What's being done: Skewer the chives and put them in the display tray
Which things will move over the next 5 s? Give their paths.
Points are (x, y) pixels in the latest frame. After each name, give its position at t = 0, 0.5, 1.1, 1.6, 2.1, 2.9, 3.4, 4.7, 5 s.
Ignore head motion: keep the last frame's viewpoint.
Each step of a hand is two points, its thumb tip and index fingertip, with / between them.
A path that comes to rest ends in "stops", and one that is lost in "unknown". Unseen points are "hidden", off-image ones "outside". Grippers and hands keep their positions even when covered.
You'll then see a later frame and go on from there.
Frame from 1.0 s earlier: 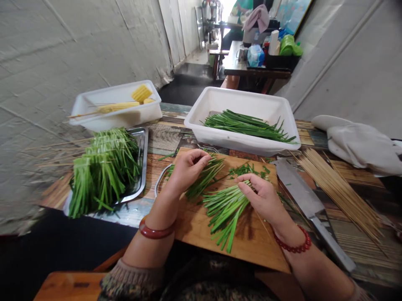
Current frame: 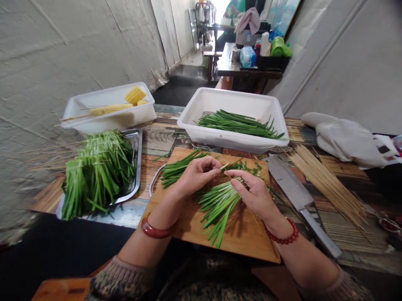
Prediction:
single chive stalk: (220, 169) (223, 170) (223, 169) (223, 171) (222, 171) (227, 180) hidden hidden hidden
left hand: (225, 172)/(220, 172) (226, 171)/(222, 174) (226, 172)/(221, 174) (227, 172)/(220, 176) (220, 173)/(222, 177) (226, 181)/(229, 183) (196, 159)/(198, 162) (215, 166)/(215, 165) (220, 167)/(221, 169)
right hand: (232, 180)/(225, 174) (232, 180)/(223, 174) (233, 181)/(222, 173) (232, 182)/(223, 174) (232, 182)/(224, 175) (232, 179)/(229, 178) (231, 182)/(228, 182) (234, 180)/(226, 175) (233, 180)/(224, 174)

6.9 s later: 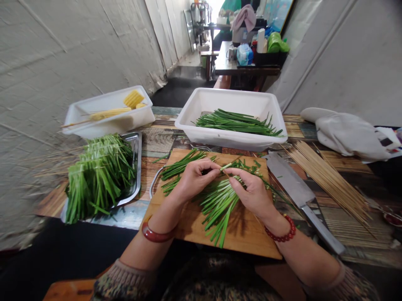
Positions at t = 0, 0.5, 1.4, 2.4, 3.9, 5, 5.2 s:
bamboo skewer with threaded chives: (221, 202) (221, 202) (221, 204) (222, 199) (237, 192) (224, 220) (228, 215)
single chive stalk: (222, 168) (221, 167) (220, 167) (228, 175) hidden hidden hidden
left hand: (221, 171)/(223, 174) (220, 170)/(221, 171) (220, 170)/(221, 173) (229, 176)/(226, 183) (250, 202)/(236, 190) (202, 185)/(202, 180) (188, 175)/(193, 175)
right hand: (231, 178)/(222, 172) (231, 179)/(221, 171) (231, 180)/(220, 172) (228, 177)/(230, 159) (249, 184)/(243, 186) (223, 195)/(223, 196) (229, 191)/(229, 192)

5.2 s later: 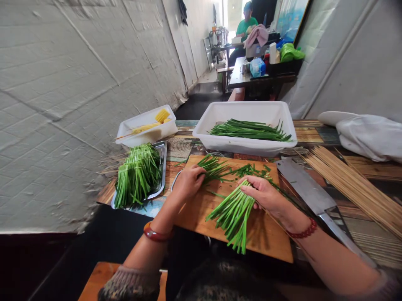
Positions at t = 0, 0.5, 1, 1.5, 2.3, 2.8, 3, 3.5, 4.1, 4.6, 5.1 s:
bamboo skewer with threaded chives: (236, 209) (236, 210) (236, 218) (228, 210) (233, 212) (231, 210) (231, 210) (231, 211) (233, 198) stops
single chive stalk: hidden hidden hidden hidden hidden (202, 168) (192, 168) (188, 166) (229, 166) (229, 169) (230, 169)
left hand: (203, 175)/(207, 175) (191, 172)/(194, 172) (185, 165)/(188, 165) (201, 171)/(205, 173) (200, 176)/(203, 180) (199, 173)/(202, 178) (189, 173)/(192, 175) (188, 166)/(190, 170) (232, 168)/(229, 172) (230, 171)/(230, 173) (230, 171)/(230, 173)
right hand: (236, 188)/(237, 191) (237, 189)/(238, 192) (237, 191)/(239, 196) (230, 182)/(233, 187) (235, 185)/(236, 189) (235, 183)/(235, 189) (234, 184)/(236, 190) (235, 186)/(234, 190) (238, 177)/(233, 175) (237, 178)/(230, 173) (237, 178)/(230, 173)

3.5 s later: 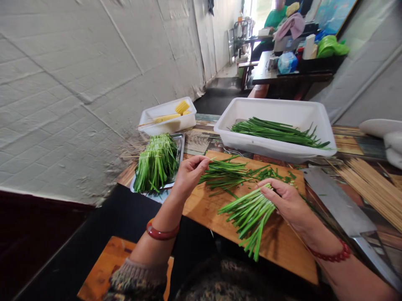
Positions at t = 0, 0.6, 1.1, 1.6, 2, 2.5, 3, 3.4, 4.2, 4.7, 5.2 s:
bamboo skewer with threaded chives: (252, 214) (256, 201) (254, 202) stops
single chive stalk: (210, 160) (254, 166) (254, 169) (254, 170) (254, 170) (256, 172) (259, 177) (259, 179) hidden hidden hidden
left hand: (212, 160)/(212, 165) (259, 169)/(253, 172) (256, 171)/(253, 174) (255, 171)/(253, 173) (254, 171)/(254, 175) (254, 173)/(255, 178) (257, 177)/(257, 184) (260, 180)/(259, 186) (237, 168)/(238, 168) (237, 167)/(236, 170) (241, 163)/(243, 165)
right hand: (260, 188)/(256, 192) (264, 180)/(257, 176) (261, 180)/(253, 174) (262, 180)/(253, 174) (263, 180)/(254, 174) (264, 180)/(259, 167) (264, 181)/(259, 167) (263, 180)/(262, 179) (261, 183)/(257, 177) stops

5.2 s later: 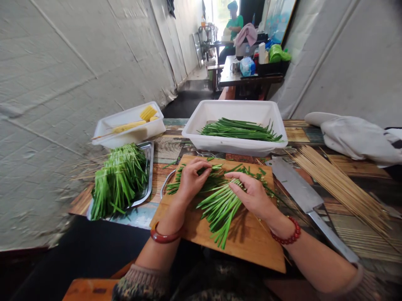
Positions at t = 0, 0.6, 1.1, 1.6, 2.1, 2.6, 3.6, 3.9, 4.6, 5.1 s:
single chive stalk: (214, 167) (223, 170) (223, 170) (224, 171) (226, 173) (230, 176) hidden hidden hidden hidden
single chive stalk: hidden hidden hidden hidden hidden hidden (215, 170) (224, 172) (224, 173) (228, 177)
left hand: (210, 168)/(213, 169) (219, 171)/(222, 173) (220, 172)/(222, 174) (221, 173)/(224, 176) (223, 175)/(226, 178) (225, 177)/(228, 181) (214, 171)/(215, 174) (222, 174)/(222, 177) (222, 175)/(224, 178) (226, 179)/(228, 184)
right hand: (231, 184)/(225, 178) (230, 183)/(223, 176) (231, 182)/(224, 174) (231, 182)/(224, 175) (232, 181)/(229, 167) (231, 181)/(231, 171) (230, 184)/(227, 182) (231, 183)/(224, 177) (231, 182)/(224, 177) (231, 181)/(227, 169)

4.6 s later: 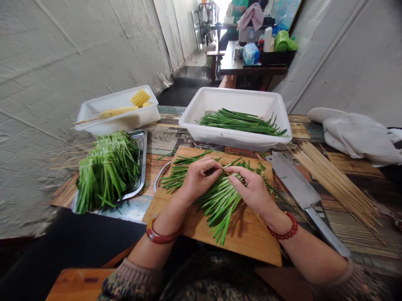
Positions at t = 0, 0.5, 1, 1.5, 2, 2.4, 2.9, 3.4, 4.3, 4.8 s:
left hand: (221, 169)/(223, 173) (225, 173)/(227, 179) (208, 161)/(210, 163) (212, 179)/(214, 180) (214, 168)/(217, 167) (217, 170)/(217, 173) (220, 170)/(223, 172) (219, 169)/(221, 173) (221, 171)/(222, 176) (221, 171)/(221, 176)
right hand: (231, 177)/(223, 172) (231, 176)/(227, 163) (230, 182)/(227, 180) (228, 184)/(227, 183) (230, 179)/(223, 173) (231, 178)/(224, 171) (230, 178)/(223, 172) (230, 178)/(223, 171) (229, 179)/(223, 172) (230, 179)/(226, 164)

